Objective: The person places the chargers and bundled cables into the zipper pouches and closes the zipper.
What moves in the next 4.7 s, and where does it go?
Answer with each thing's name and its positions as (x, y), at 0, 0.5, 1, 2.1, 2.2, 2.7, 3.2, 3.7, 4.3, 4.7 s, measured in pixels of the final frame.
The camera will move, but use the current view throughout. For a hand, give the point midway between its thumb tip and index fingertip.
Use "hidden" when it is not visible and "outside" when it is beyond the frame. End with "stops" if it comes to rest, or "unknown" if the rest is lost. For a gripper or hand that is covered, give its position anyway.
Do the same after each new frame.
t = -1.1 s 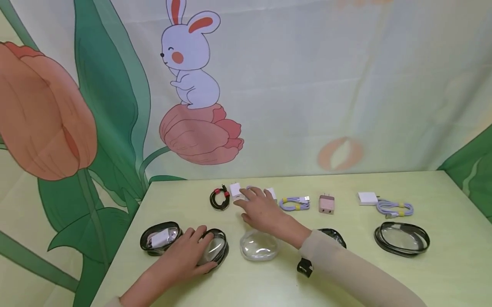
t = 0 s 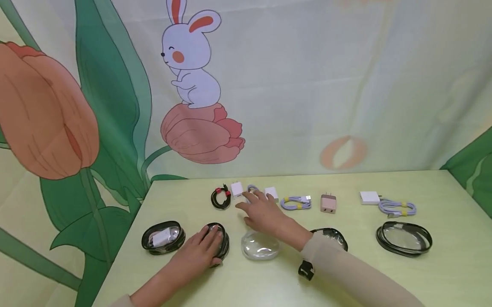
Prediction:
left hand: (220, 237) (219, 237) (220, 231) (216, 238) (215, 238) (214, 233) (214, 232) (214, 230) stops
right hand: (237, 206) (235, 206) (231, 204) (216, 195) (212, 195) stops

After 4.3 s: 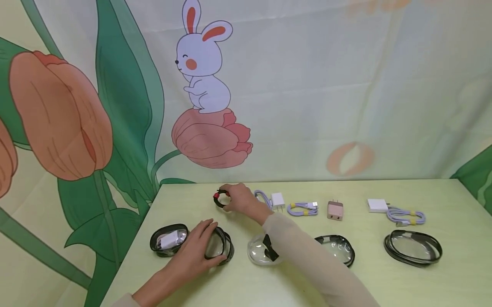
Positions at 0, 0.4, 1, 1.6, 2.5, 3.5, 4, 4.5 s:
coiled black cable with red ties: (221, 199) (221, 199) (224, 218) (224, 236) (220, 238) (218, 242) (222, 239) (224, 242)
right hand: (220, 193) (219, 195) (220, 214) (220, 230) (220, 234) (217, 234) (218, 228) (232, 189)

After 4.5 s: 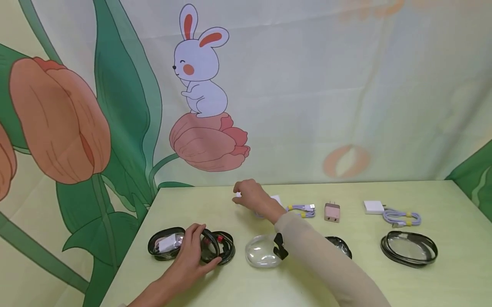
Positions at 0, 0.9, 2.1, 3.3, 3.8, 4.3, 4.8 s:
small white charger: (239, 196) (234, 206) (229, 201) (228, 197) (226, 206) (226, 219) (222, 227)
right hand: (230, 192) (230, 200) (225, 197) (223, 195) (221, 202) (221, 216) (218, 223)

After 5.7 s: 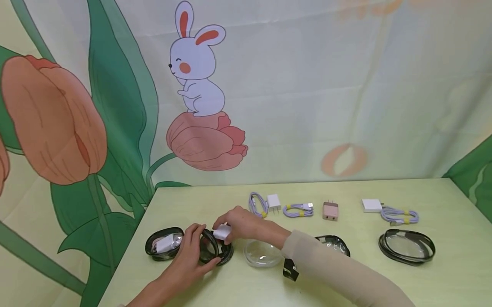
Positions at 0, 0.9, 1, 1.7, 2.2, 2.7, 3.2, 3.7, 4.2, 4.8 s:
coiled black cable with red ties: (221, 246) (221, 246) (221, 246) (221, 246) hidden hidden hidden (220, 236) (219, 238) (218, 241)
small white charger: (222, 232) (220, 243) (220, 245) (216, 247) (216, 248) (215, 244) stops
left hand: (211, 231) (210, 232) (211, 232) (219, 232) (216, 239) (213, 233) (219, 241) (217, 238) (216, 235) (212, 240)
right hand: (218, 228) (216, 234) (217, 233) (223, 220) (229, 217) (229, 219) (227, 218) (227, 216) (226, 223) (225, 224)

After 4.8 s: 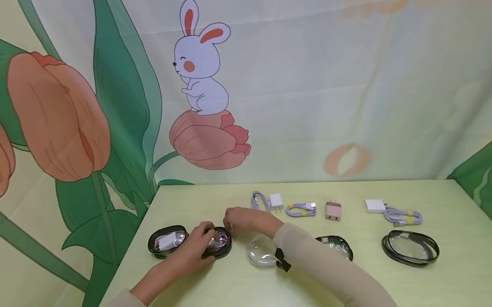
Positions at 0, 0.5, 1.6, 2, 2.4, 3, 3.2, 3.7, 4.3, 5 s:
black-rimmed clear zipper pouch: (215, 242) (217, 245) (217, 239) (218, 237) (217, 236) (218, 237) (217, 237) (217, 235) (217, 232) (214, 236)
small white charger: (214, 241) (215, 245) hidden hidden (219, 232) (218, 235) stops
left hand: (215, 238) (218, 239) (218, 230) (218, 227) (219, 226) (215, 232) (216, 231) (217, 230) (216, 226) (212, 227)

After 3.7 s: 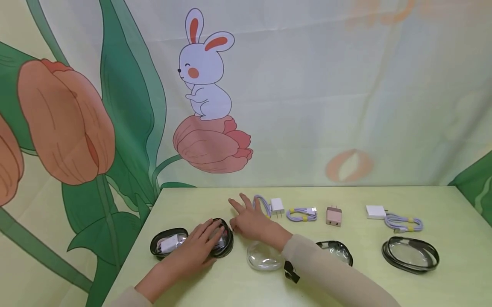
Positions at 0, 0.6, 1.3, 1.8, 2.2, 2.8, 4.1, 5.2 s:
black-rimmed clear zipper pouch: (218, 238) (218, 235) (216, 239) (216, 239) (216, 240) (214, 239) (210, 241) (207, 242)
small white charger: (221, 238) (221, 238) (219, 239) (218, 239) hidden hidden hidden (207, 242)
left hand: (218, 233) (218, 229) (213, 230) (214, 230) (219, 233) (219, 233) (215, 235) (255, 244)
right hand: (231, 222) (233, 229) (231, 224) (233, 229) (232, 225) (231, 227) (235, 224) (263, 215)

